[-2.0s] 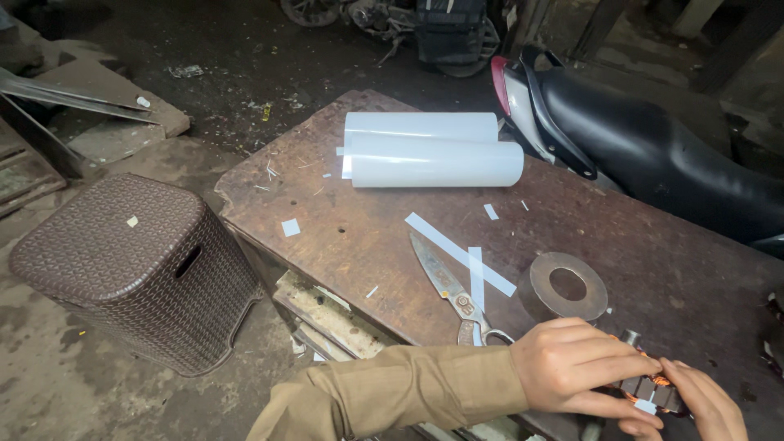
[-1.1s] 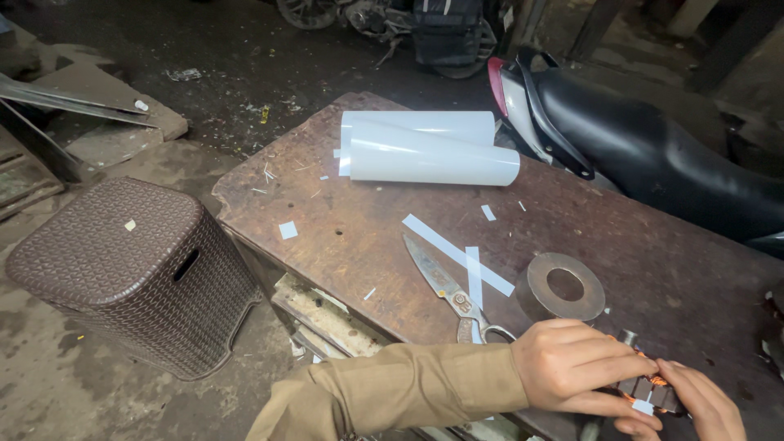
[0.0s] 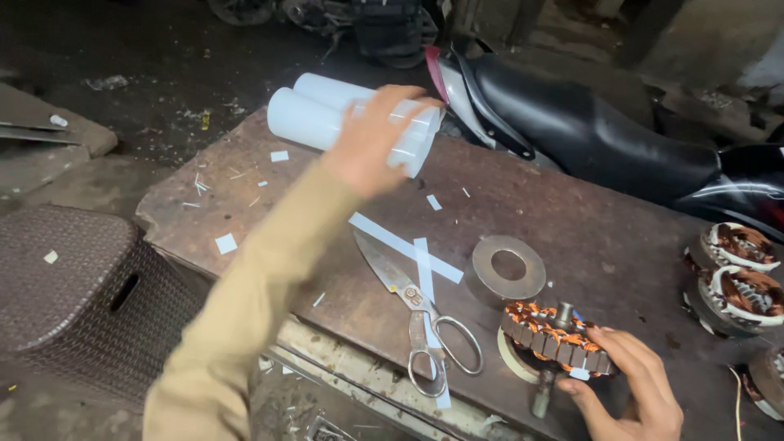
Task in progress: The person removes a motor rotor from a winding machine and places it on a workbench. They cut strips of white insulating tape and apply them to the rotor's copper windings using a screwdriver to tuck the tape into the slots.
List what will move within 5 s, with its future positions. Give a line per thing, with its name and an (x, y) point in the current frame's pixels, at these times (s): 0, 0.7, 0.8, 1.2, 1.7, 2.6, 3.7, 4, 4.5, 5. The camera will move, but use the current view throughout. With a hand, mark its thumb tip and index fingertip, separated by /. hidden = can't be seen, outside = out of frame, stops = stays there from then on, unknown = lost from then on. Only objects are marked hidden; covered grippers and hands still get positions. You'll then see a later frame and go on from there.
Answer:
curled white insulation sheet: (353, 123) (341, 202) (324, 215) (308, 221) (324, 216) (332, 221) (331, 209) stops
thick metal ring: (506, 271) (506, 271) (506, 271) (506, 271) (479, 263) (403, 220) (400, 211) stops
copper-wound rotor with shaft: (557, 342) (558, 339) (554, 336) (522, 340) (522, 340) hidden (525, 322) (531, 317) stops
left hand: (398, 175)/(427, 113) (350, 211)/(354, 177) (348, 214)/(346, 190) (348, 232)/(339, 208) (367, 210)/(360, 193) (381, 220)/(383, 221) (507, 370)/(518, 300) (540, 345)/(544, 299) (543, 347)/(545, 297) (537, 352)/(537, 305)
right hand: (559, 380)/(595, 336) (565, 365)/(595, 327) (569, 369)/(594, 330) (496, 290)/(520, 264) (451, 298)/(478, 239) (390, 240)/(420, 200) outside outside outside (596, 415)/(600, 417)

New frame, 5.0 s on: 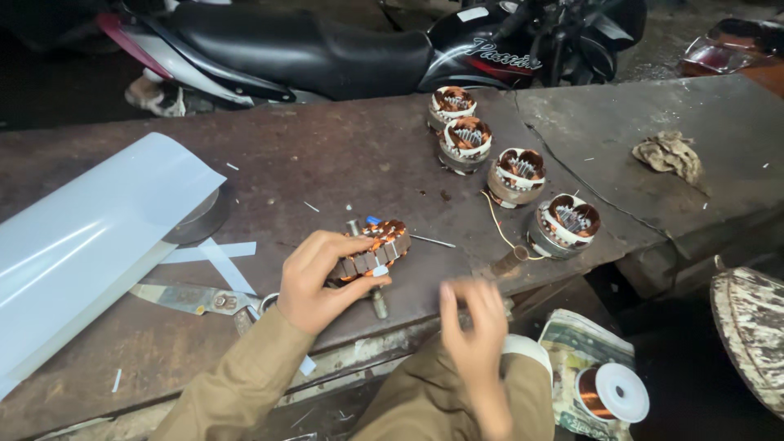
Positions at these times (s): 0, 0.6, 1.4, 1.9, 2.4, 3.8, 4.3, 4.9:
copper-wound rotor with shaft: (366, 252) (357, 266) (359, 255) (363, 256) (362, 250) stops
blue-handled screwdriver: (412, 235) (460, 209) (392, 254) (383, 185) (449, 198) (448, 237) (434, 265) (412, 317)
left hand: (383, 283)/(365, 245) (375, 297)/(353, 256) (375, 284)/(349, 244) (381, 280)/(362, 245) (379, 279)/(364, 235) (377, 277)/(356, 238) (376, 277)/(365, 237) (369, 277)/(363, 239)
right hand: (451, 297)/(455, 296) (448, 233)/(455, 224) (390, 263)/(386, 221) (367, 188)/(373, 185) (439, 197)/(447, 178) (433, 243)/(443, 226) (413, 266)/(427, 250) (392, 301)/(410, 292)

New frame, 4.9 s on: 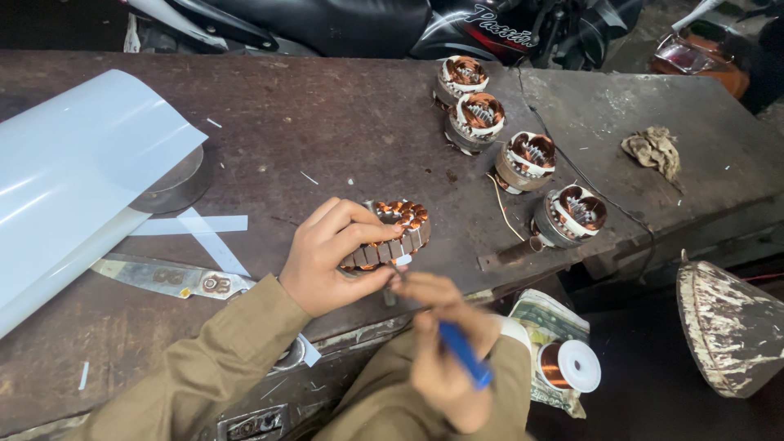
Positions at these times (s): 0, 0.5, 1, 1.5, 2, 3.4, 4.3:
blue-handled screwdriver: (445, 331) (444, 336) (510, 283) (483, 312) (441, 250) (430, 251) (499, 342)
left hand: (387, 269)/(393, 231) (387, 266)/(395, 233) (391, 274)/(386, 236) (399, 275)/(394, 231) (405, 272)/(387, 234) (400, 273)/(391, 231) (390, 273)/(387, 233)
right hand: (420, 307)/(444, 302) (418, 319)/(439, 314) (497, 279)/(500, 268) (471, 304)/(476, 295) (425, 278)/(435, 238) (386, 278)/(409, 229) (476, 325)/(467, 304)

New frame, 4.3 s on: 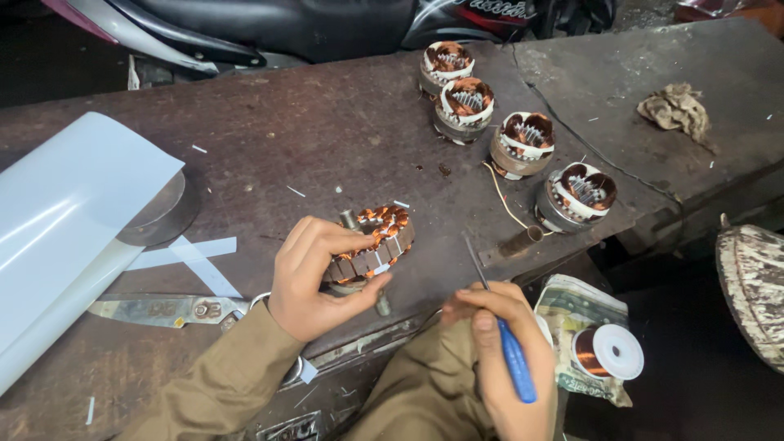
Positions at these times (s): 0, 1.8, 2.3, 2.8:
blue-handled screwdriver: (501, 325) (399, 289) stops
right hand: (475, 311)/(463, 292) (407, 303)/(393, 293) (408, 301)/(393, 295) (405, 295)/(388, 301)

